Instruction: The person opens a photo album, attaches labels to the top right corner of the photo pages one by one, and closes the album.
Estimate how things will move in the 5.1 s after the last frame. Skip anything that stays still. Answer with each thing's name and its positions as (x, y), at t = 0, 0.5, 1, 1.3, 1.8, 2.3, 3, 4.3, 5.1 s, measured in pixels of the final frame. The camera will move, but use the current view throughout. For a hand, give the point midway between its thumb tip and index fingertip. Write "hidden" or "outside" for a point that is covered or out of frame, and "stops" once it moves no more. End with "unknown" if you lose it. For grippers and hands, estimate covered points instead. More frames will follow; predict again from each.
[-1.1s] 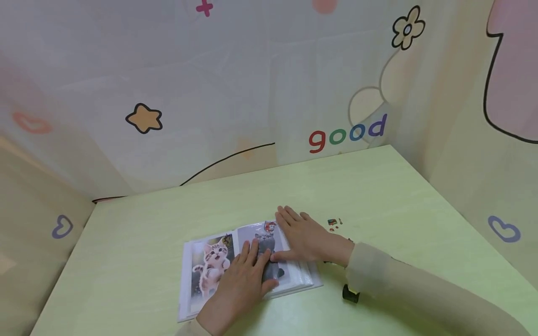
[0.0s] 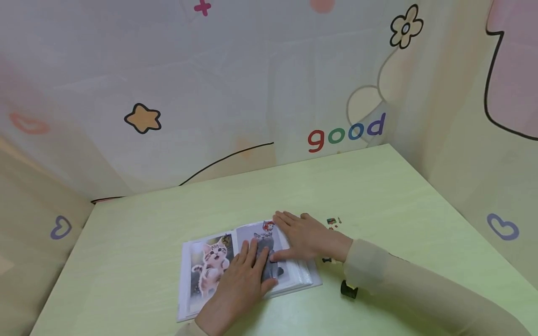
right hand: (275, 231) (276, 226) (268, 243) (268, 240) (271, 234) (269, 242) (272, 234) unknown

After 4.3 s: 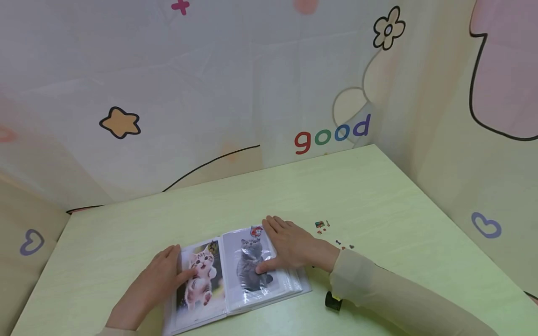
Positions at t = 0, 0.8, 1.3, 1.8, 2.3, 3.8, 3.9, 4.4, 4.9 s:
white photo album with cat pictures: (230, 277) (230, 277) (230, 277) (230, 277) (231, 278) (250, 267) (256, 267) (263, 264) (260, 264)
left hand: (197, 251) (195, 256) (195, 256) (195, 256) (186, 248) (221, 213) (227, 213) (251, 230) (268, 268)

